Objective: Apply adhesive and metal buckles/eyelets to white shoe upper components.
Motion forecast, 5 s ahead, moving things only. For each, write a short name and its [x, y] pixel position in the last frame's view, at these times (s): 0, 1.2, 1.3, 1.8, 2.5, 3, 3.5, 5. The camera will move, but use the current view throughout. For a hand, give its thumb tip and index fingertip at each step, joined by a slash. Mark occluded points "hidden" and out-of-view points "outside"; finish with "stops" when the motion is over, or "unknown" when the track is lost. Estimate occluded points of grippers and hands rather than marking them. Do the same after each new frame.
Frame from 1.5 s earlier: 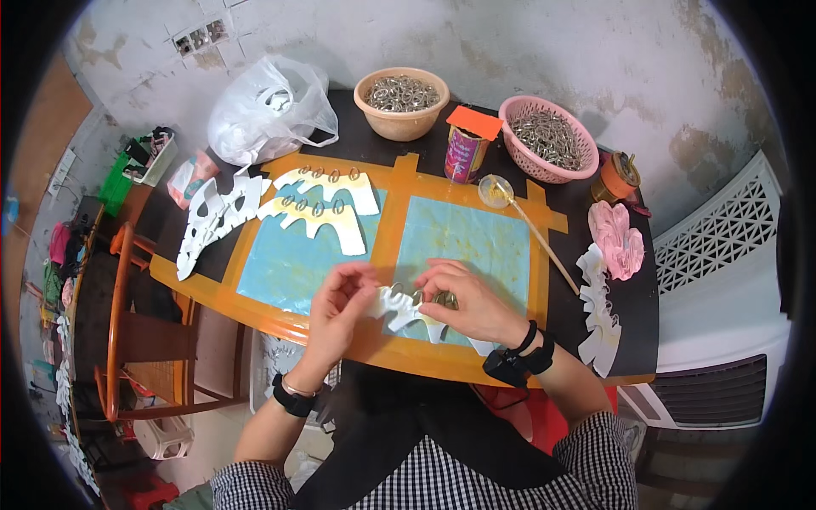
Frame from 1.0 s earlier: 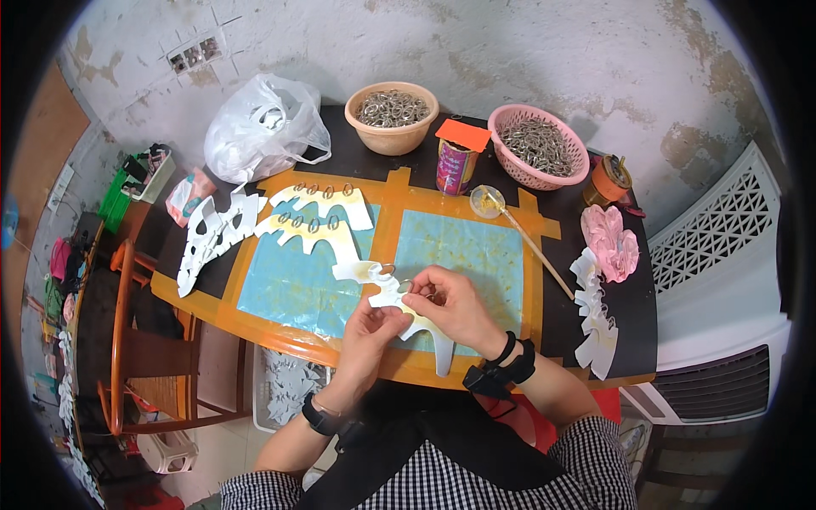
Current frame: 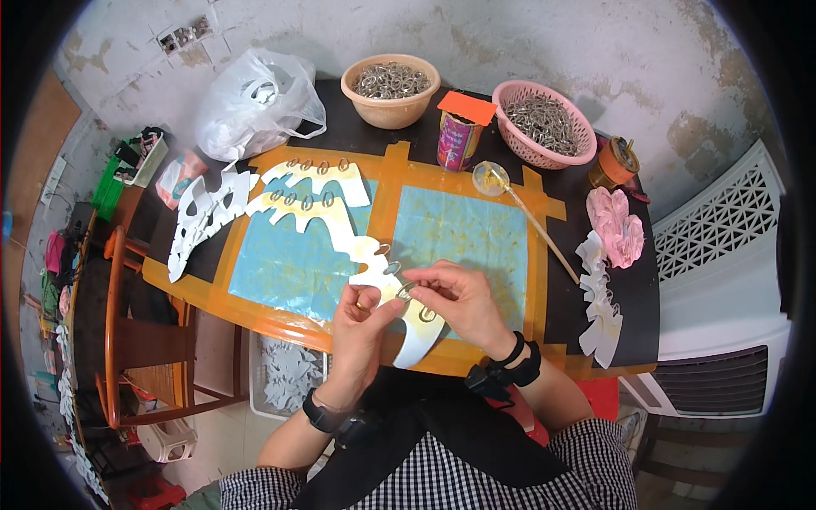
white shoe upper piece with metal rings: [389, 287] [425, 316] [424, 316] [433, 323] stops
left hand: [399, 303]/[379, 279] [437, 327]/[435, 274] [436, 326]/[434, 280] [432, 326]/[430, 315] [434, 326]/[428, 318] [436, 326]/[431, 318] [432, 327]/[433, 320] [418, 336]/[431, 324]
right hand: [410, 295]/[401, 281] [440, 312]/[441, 308] [441, 315]/[445, 310] [453, 320]/[452, 315] [446, 316]/[450, 312] [455, 318]/[457, 313] [459, 315]/[460, 309] [458, 331]/[447, 320]

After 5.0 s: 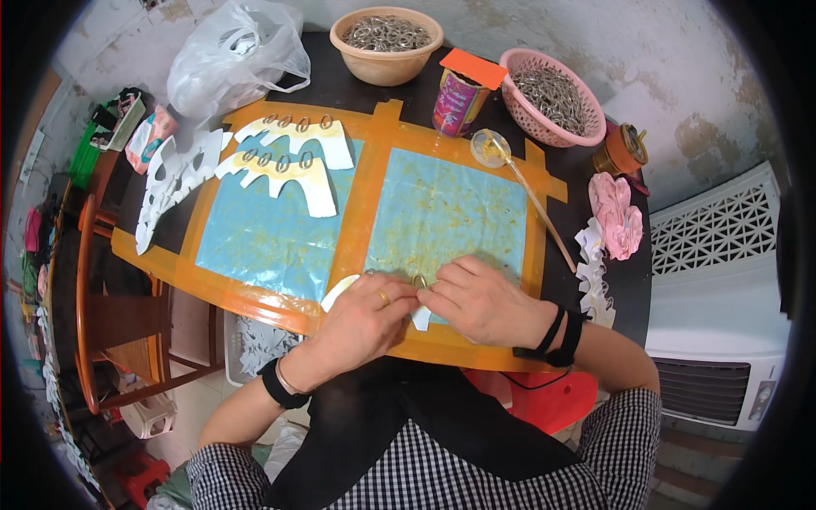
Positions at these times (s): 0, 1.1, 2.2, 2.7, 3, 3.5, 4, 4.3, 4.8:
left hand: [401, 317]/[415, 305] [398, 305]/[408, 290] [392, 312]/[406, 298] [388, 321]/[402, 301] [381, 321]/[401, 303] [369, 317]/[396, 304] [378, 329]/[403, 313] [389, 331]/[403, 315] [402, 316]/[410, 300]
right hand: [445, 314]/[433, 301] [444, 321]/[432, 304] [441, 331]/[421, 302] [434, 322]/[418, 290] [432, 326]/[418, 292] [428, 328]/[417, 291] [434, 322]/[418, 299] [440, 310]/[429, 297] [431, 306]/[432, 300]

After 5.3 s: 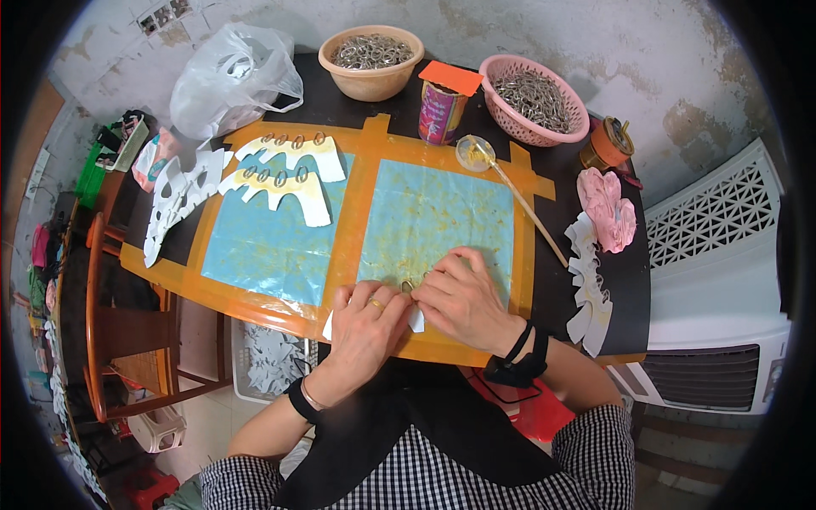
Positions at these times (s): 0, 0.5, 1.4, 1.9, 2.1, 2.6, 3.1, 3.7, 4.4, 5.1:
white shoe upper piece with metal rings: [413, 311] [413, 314] [411, 317] [412, 326] [413, 324] [412, 309] [410, 304] [360, 273] [365, 268] [364, 263]
left hand: [404, 314]/[409, 299] [402, 314]/[407, 302] [420, 355]/[402, 321] [401, 349]/[400, 330] [397, 344]/[404, 327] [416, 368]/[408, 316] [404, 341]/[378, 282] [389, 277]/[385, 265] [362, 253]/[378, 242] [395, 281]/[374, 244]
right hand: [423, 306]/[422, 298] [429, 311]/[426, 305] [443, 329]/[432, 311] [440, 340]/[432, 320] [435, 335]/[432, 320] [431, 312]/[426, 289] [429, 302]/[427, 290] [401, 295]/[411, 276] [402, 277]/[394, 273] [401, 269]/[392, 258]

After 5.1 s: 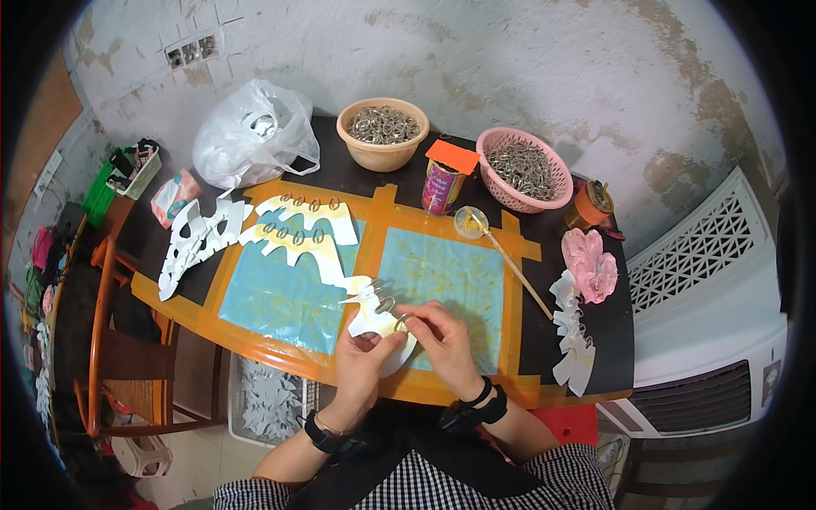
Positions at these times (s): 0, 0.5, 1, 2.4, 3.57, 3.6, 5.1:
white shoe upper piece with metal rings: [374, 317] [364, 316] [388, 329] stops
left hand: [400, 334]/[382, 301] [394, 336]/[368, 308] [394, 345]/[387, 299] [411, 346]/[410, 341] [415, 350]/[413, 345] [414, 350]/[413, 345] [411, 359]/[424, 343]
right hand: [406, 323]/[398, 314] [404, 328]/[401, 319] [422, 331]/[424, 331] [425, 335]/[426, 332] [439, 346]/[437, 341] [440, 348]/[439, 342] [443, 346]/[433, 340]

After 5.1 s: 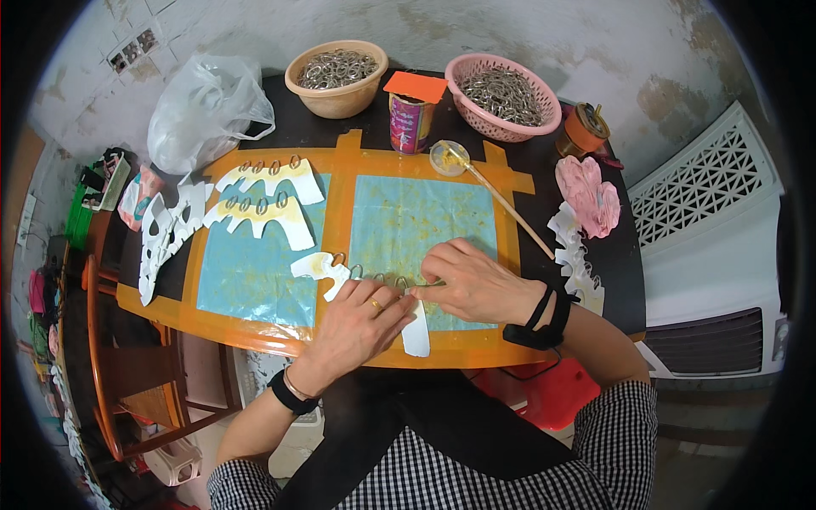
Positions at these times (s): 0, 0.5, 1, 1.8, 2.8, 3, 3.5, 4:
white shoe upper piece with metal rings: [372, 291] [372, 292] [378, 300] [375, 308] [376, 315] stops
left hand: [401, 319]/[413, 300] [392, 313]/[401, 297] [396, 299]/[396, 291] [392, 322]/[395, 302] [372, 315]/[392, 305] [370, 316]/[390, 302] [378, 312]/[390, 301] [370, 310]/[393, 298]
right hand: [434, 301]/[423, 295] [435, 304]/[411, 282] [443, 303]/[423, 284] [431, 324]/[405, 305] [425, 317]/[406, 302] stops

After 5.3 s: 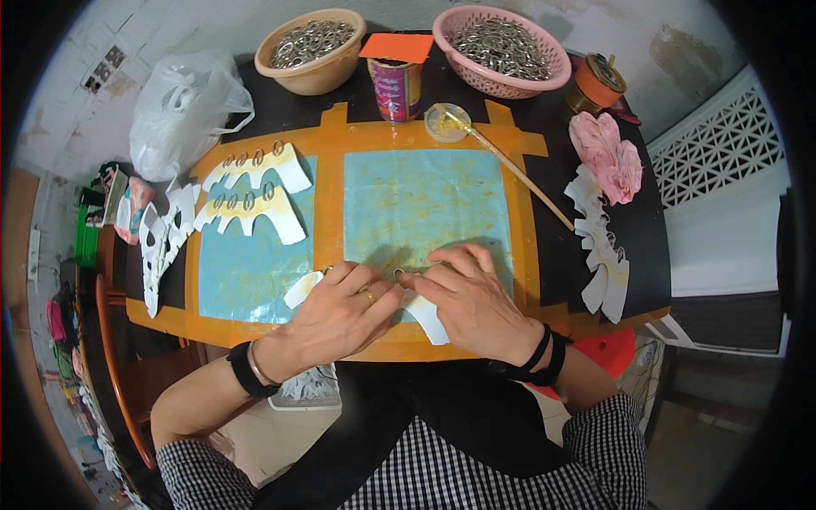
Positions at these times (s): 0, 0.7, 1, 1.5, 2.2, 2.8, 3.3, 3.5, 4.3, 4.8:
white shoe upper piece with metal rings: [375, 293] [374, 293] [374, 294] [375, 295] [374, 303] [374, 298] [380, 295] [376, 284] [336, 266] [333, 274]
left hand: [386, 322]/[399, 294] [400, 298]/[402, 287] [399, 298]/[401, 288] [397, 315]/[401, 293] [423, 348]/[404, 312] [407, 326]/[400, 304] [405, 320]/[403, 300] [377, 310]/[356, 294] [365, 284]/[371, 277] [348, 286]/[362, 279]
right hand: [435, 303]/[412, 282] [423, 290]/[420, 285] [425, 290]/[423, 285] [429, 300]/[426, 296] [445, 322]/[429, 299] [434, 301]/[425, 284] [419, 298]/[418, 280] [419, 277]/[427, 260] [375, 287]/[378, 270] [377, 289]/[386, 284]

